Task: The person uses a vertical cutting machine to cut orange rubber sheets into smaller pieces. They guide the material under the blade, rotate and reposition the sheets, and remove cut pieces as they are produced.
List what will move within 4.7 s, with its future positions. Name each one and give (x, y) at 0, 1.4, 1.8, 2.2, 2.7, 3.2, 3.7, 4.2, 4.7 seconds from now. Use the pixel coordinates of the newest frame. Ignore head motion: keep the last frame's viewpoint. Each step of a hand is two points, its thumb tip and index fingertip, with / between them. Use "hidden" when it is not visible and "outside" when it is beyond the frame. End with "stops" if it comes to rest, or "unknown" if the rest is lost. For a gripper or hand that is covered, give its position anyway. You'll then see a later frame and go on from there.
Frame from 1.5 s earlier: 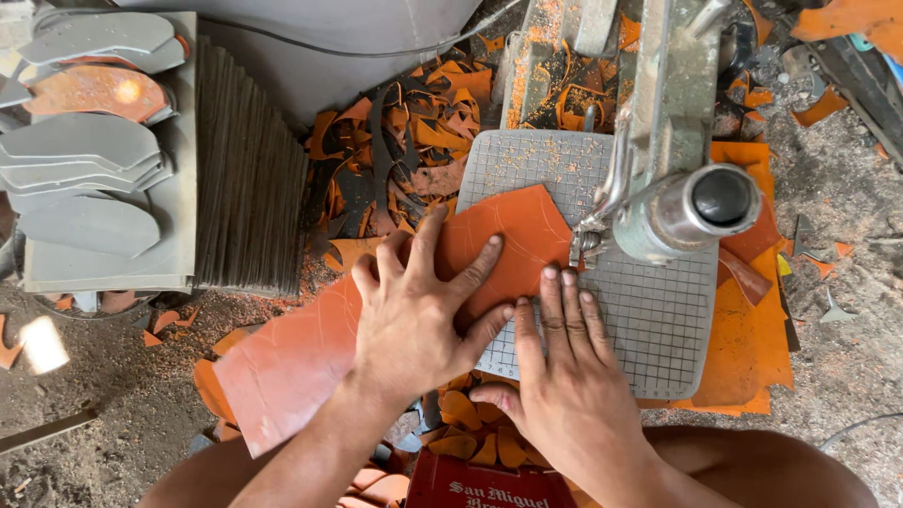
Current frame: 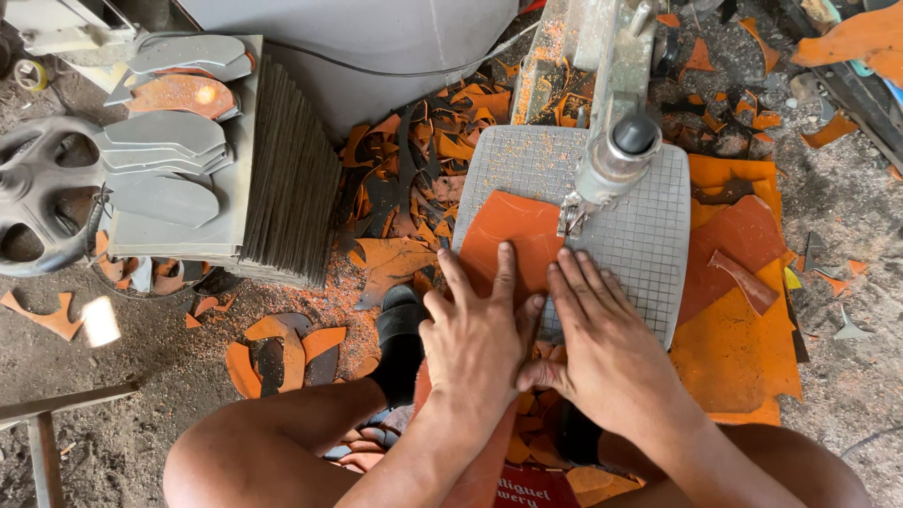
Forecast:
long orange rubber sheet: (494, 289) (593, 326) (595, 327) (597, 320) (601, 303) (607, 295) (616, 288) (624, 273) (637, 255)
left hand: (537, 298)/(505, 236) (521, 314)/(526, 273) (525, 312)/(529, 266) (526, 299)/(531, 258) (534, 296)/(529, 249) (540, 292)/(530, 245) (541, 284)/(531, 236) (545, 277)/(530, 225) (552, 266)/(528, 217)
right hand: (519, 379)/(563, 267) (565, 370)/(596, 277) (565, 365)/(595, 276) (572, 356)/(596, 265) (577, 337)/(593, 246) (583, 328)/(591, 238) (582, 320)/(589, 230) (594, 309)/(595, 227) (610, 304)/(615, 213)

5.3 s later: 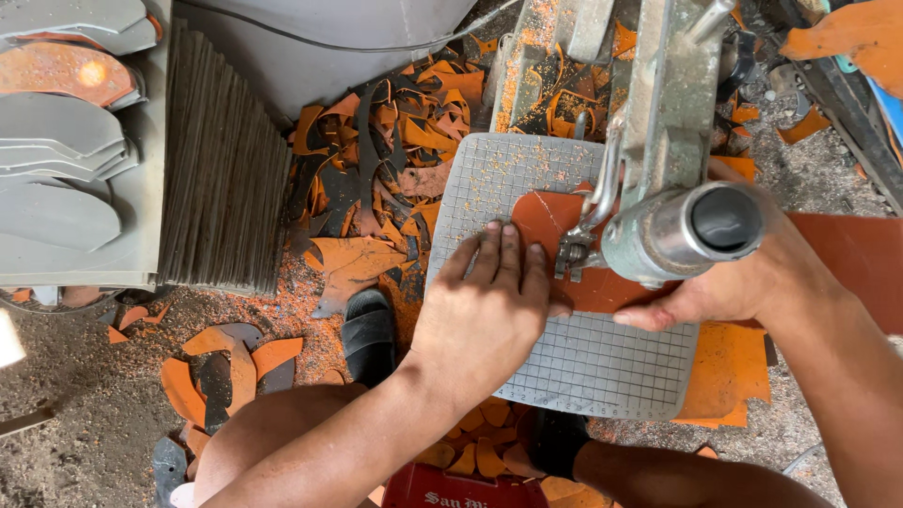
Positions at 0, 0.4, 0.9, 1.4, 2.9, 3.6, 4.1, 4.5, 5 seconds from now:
long orange rubber sheet: (677, 282) (667, 210) (658, 188) (635, 172) (802, 235) (775, 358) (793, 331) (789, 326) (778, 342)
left hand: (565, 302)/(526, 248) (554, 294)/(522, 250) (530, 294)/(517, 250) (535, 289)/(513, 251) (464, 360)/(519, 342) (554, 387)/(548, 294) (557, 381)/(553, 288) (557, 376)/(551, 286) (560, 374)/(551, 283)
right hand: (629, 329)/(627, 217) (642, 297)/(632, 215) (675, 227)/(659, 196) (684, 201)/(669, 178) (640, 290)/(651, 218) (609, 355)/(630, 282) (621, 343)/(639, 268) (621, 332)/(647, 280) (617, 327)/(639, 273)

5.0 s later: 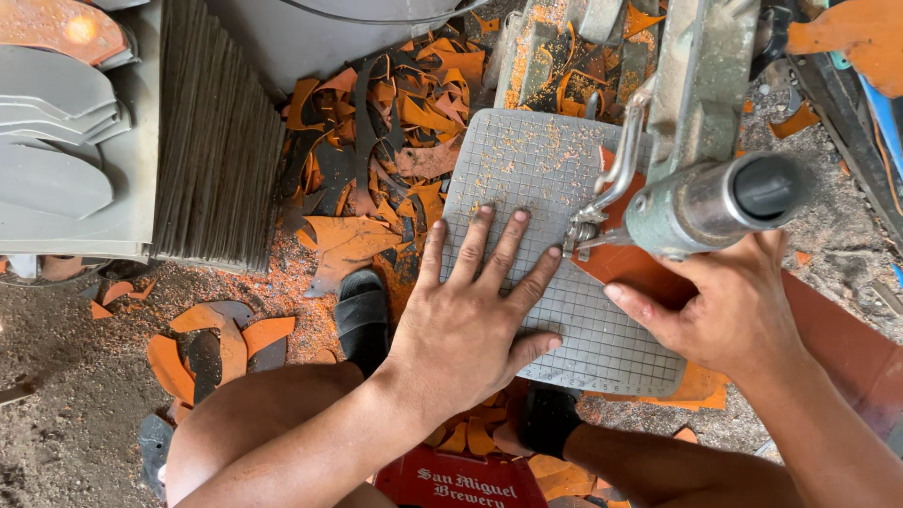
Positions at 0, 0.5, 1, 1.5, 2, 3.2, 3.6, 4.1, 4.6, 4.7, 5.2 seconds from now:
long orange rubber sheet: (776, 310) (756, 328) (731, 374) (623, 422) (485, 330) (495, 310) (499, 299) (498, 290) (496, 273) (497, 271) (497, 252)
left hand: (560, 343)/(551, 251) (558, 341)/(549, 251) (558, 338)/(550, 249) (558, 325)/(555, 249) (535, 407)/(537, 294) (539, 382)/(535, 296) (549, 369)/(540, 284) (555, 359)/(538, 273) (548, 342)/(532, 250) (548, 338)/(531, 246) (544, 319)/(543, 222)
right hand: (615, 297)/(639, 244) (601, 294)/(643, 253) (588, 296)/(640, 254) (581, 289)/(646, 251) (608, 379)/(601, 318) (607, 357)/(596, 304) (605, 352)/(594, 298) (612, 341)/(599, 288) (597, 328)/(595, 274) (596, 324)/(595, 271) (588, 306)/(601, 249)

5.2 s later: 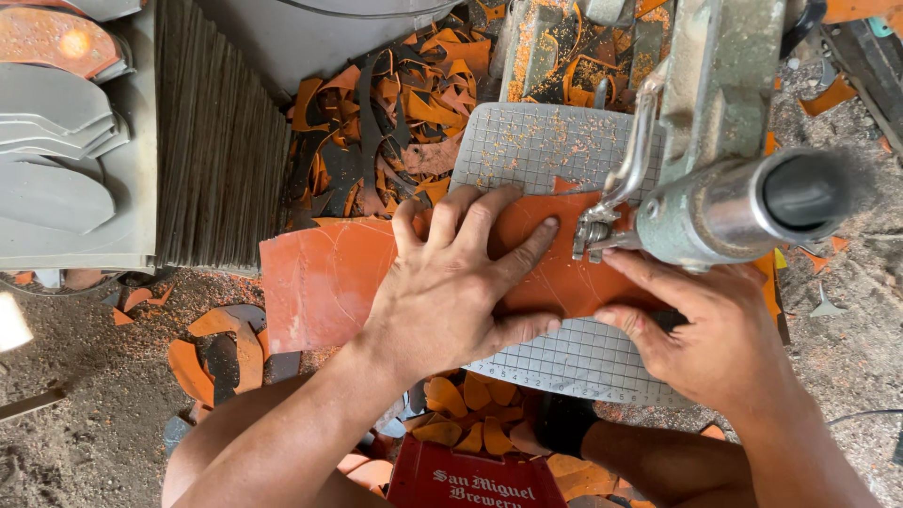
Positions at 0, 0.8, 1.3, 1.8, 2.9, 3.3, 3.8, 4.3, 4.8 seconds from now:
long orange rubber sheet: (501, 261) (495, 189) (499, 155) (508, 125) (570, 99) (581, 98) (587, 88) (432, 148) (421, 161)
left hand: (552, 332)/(548, 229) (541, 284)/(553, 205) (536, 258)/(546, 188) (538, 233)/(548, 164) (556, 202)/(561, 138) (556, 212)/(551, 149) (543, 214)/(568, 181) (521, 252)/(510, 214) (541, 244)/(534, 136)
right hand: (600, 316)/(612, 255) (586, 291)/(621, 251) (608, 294)/(624, 255) (650, 287)/(631, 253) (625, 304)/(623, 249) (616, 308)/(633, 224) (585, 309)/(622, 289) (588, 302)/(616, 285) (608, 291)/(620, 267)

